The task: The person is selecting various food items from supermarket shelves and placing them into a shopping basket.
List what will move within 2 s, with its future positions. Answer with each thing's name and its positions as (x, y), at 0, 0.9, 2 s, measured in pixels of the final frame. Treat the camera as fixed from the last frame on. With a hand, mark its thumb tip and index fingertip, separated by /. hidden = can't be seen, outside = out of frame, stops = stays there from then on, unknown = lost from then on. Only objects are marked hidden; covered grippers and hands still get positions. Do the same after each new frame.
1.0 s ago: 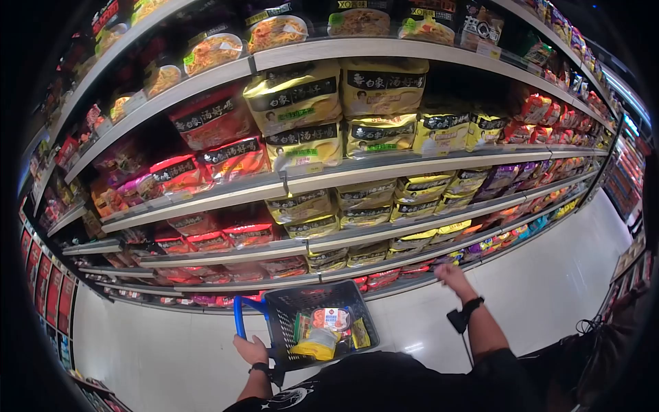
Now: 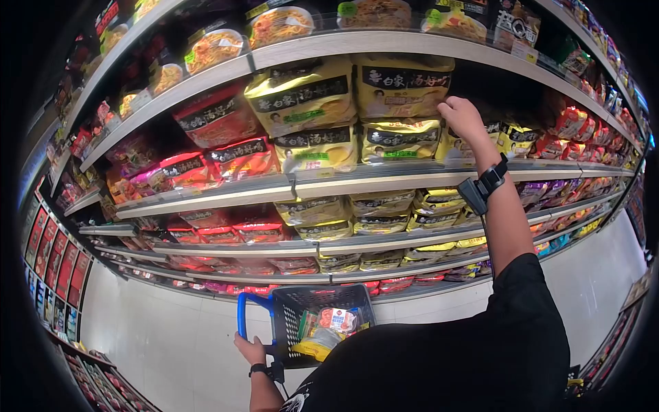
yellow instant noodle multipack: (403, 88) (402, 92) (349, 289)
left hand: (255, 339)/(236, 333) (255, 339)/(237, 332) (307, 289)/(330, 284)
right hand: (436, 104)/(448, 111) (448, 75)/(452, 89) (373, 245)/(381, 258)

